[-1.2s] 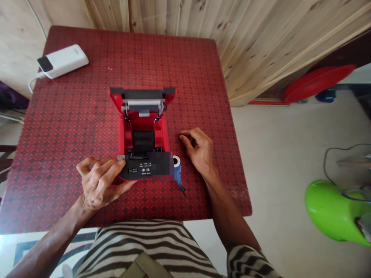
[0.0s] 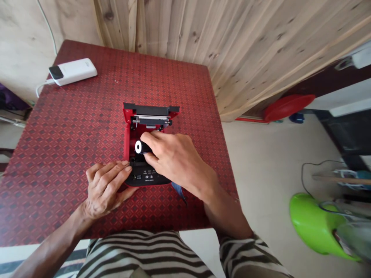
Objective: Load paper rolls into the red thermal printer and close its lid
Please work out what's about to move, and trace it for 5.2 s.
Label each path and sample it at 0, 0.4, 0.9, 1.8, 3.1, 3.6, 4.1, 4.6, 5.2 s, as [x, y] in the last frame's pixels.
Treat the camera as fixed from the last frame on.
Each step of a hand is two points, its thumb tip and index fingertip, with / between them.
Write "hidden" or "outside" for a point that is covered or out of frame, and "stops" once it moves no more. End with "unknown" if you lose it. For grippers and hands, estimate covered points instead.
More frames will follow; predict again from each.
thermal printer's hinged lid: [151, 114] [151, 114] [151, 114] [151, 114] [151, 114] [150, 138] [150, 141] [150, 115] [150, 115]
black paper roll with narrow core: [143, 147] [192, 135] [180, 143] stops
dark paper roll with bluish tail: [175, 171] [175, 171] [175, 171] [145, 145] [148, 149] hidden hidden hidden hidden
left hand: [133, 180]/[130, 169] [134, 180]/[130, 170] [132, 180]/[129, 170] [133, 181]/[129, 170] [133, 143]/[122, 95] [146, 194]/[145, 155] [152, 193]/[145, 157] [137, 189]/[128, 176] [140, 185]/[130, 170]
right hand: [149, 147]/[143, 143] [185, 142]/[191, 134] [185, 153]/[185, 145] [150, 147]/[145, 150] [158, 166]/[150, 170] [156, 170]/[148, 170] [198, 149]/[194, 144] [188, 144]/[184, 148] [186, 145]/[183, 147]

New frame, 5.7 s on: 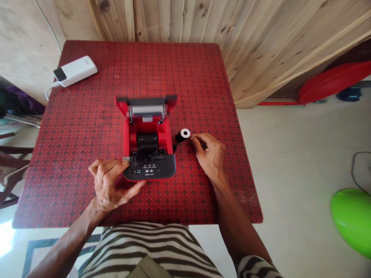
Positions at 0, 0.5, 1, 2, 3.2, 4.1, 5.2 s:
black paper roll with narrow core: [183, 136] [183, 136] [183, 136] [183, 136] [147, 141] stops
dark paper roll with bluish tail: [147, 142] [145, 141] [144, 141] [178, 166] stops
right hand: [192, 137]/[188, 140] [148, 139]/[143, 140] [145, 143]/[142, 139] [194, 154]/[194, 145] [146, 137]/[143, 143] [146, 160]/[141, 159] [158, 167]/[146, 170]

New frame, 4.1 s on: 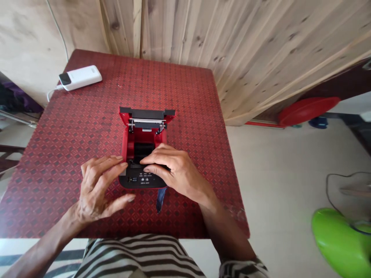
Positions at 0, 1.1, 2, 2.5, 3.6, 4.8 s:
thermal printer's hinged lid: [147, 118] hidden [146, 142] [146, 118] stops
black paper roll with narrow core: [144, 150] [143, 152] hidden hidden [145, 150] [189, 142]
right hand: [143, 168]/[138, 166] [154, 175]/[143, 177] [180, 157]/[175, 152] [180, 151]/[176, 151] [180, 152]/[177, 151] [179, 149]/[185, 139]

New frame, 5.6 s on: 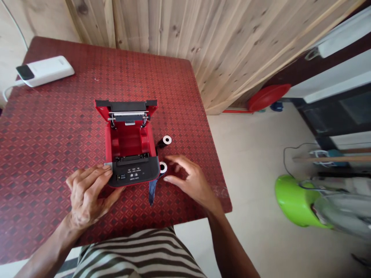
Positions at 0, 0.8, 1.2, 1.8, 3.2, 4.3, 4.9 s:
dark paper roll with bluish tail: [162, 169] [127, 144] [129, 147] [130, 145] hidden hidden [131, 147]
left hand: [120, 182]/[109, 173] [120, 183]/[109, 173] [120, 183]/[110, 173] [99, 154]/[73, 109] [119, 200]/[103, 170] [125, 182]/[113, 168] [124, 181]/[112, 171]
right hand: [167, 171]/[165, 161] [132, 146]/[128, 149] [132, 144]/[128, 149] [137, 161]/[128, 163] [176, 160]/[173, 155] [176, 152]/[174, 156] [177, 155]/[173, 158]

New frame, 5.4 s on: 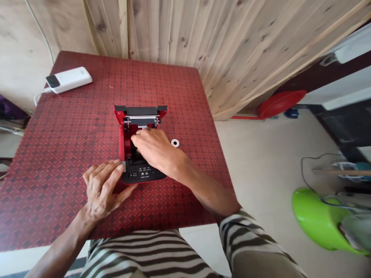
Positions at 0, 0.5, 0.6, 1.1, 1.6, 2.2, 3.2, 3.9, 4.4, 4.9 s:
thermal printer's hinged lid: [140, 115] [140, 115] [140, 115] [140, 115] [140, 115] [140, 115] [143, 121] [142, 138] [142, 115] [142, 115]
black paper roll with narrow core: [174, 144] [174, 144] [174, 144] [174, 144] [183, 144] [140, 146] [142, 146] hidden hidden hidden
dark paper roll with bluish tail: [138, 148] [171, 151] [193, 158] [174, 172] stops
left hand: [132, 180]/[122, 168] [132, 179]/[122, 165] [133, 179]/[122, 164] [135, 179]/[123, 162] [135, 179]/[122, 162] [132, 180]/[120, 162] [130, 139]/[129, 103] [146, 189]/[143, 153] [126, 190]/[110, 166] [133, 181]/[127, 173]
right hand: [139, 142]/[136, 147] [169, 160]/[167, 148] [185, 166]/[185, 153] [179, 174]/[176, 162] [176, 150]/[173, 139] [140, 142]/[137, 150] [150, 159]/[143, 162] [157, 166]/[151, 159] [178, 147]/[174, 147] [178, 147]/[174, 147]

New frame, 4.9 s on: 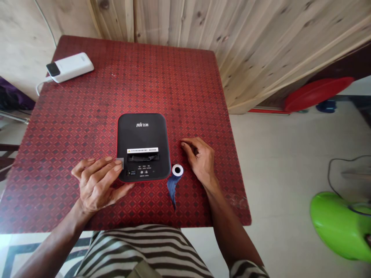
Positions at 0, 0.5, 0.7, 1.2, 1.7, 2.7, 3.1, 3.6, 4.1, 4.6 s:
black paper roll with narrow core: hidden hidden [143, 143] [138, 141] [161, 139] [179, 143] stops
dark paper roll with bluish tail: [177, 171] [177, 171] [177, 171] [177, 171] [177, 171] [176, 170] [146, 144] [140, 143] stops
left hand: [132, 178]/[124, 171] [134, 178]/[125, 164] [134, 178]/[124, 164] [132, 178]/[123, 169] [135, 178]/[124, 161] [138, 178]/[120, 152] [137, 178]/[119, 154] [137, 179]/[119, 153] [137, 179]/[116, 151] [133, 179]/[113, 153]
right hand: [184, 143]/[179, 143] [183, 143]/[180, 143] [185, 142]/[180, 143] [138, 137]/[135, 140] [158, 143]/[157, 135] [178, 175]/[173, 166] [160, 156]/[152, 146] [145, 137]/[140, 143] [147, 153]/[145, 155] [147, 158]/[146, 158]

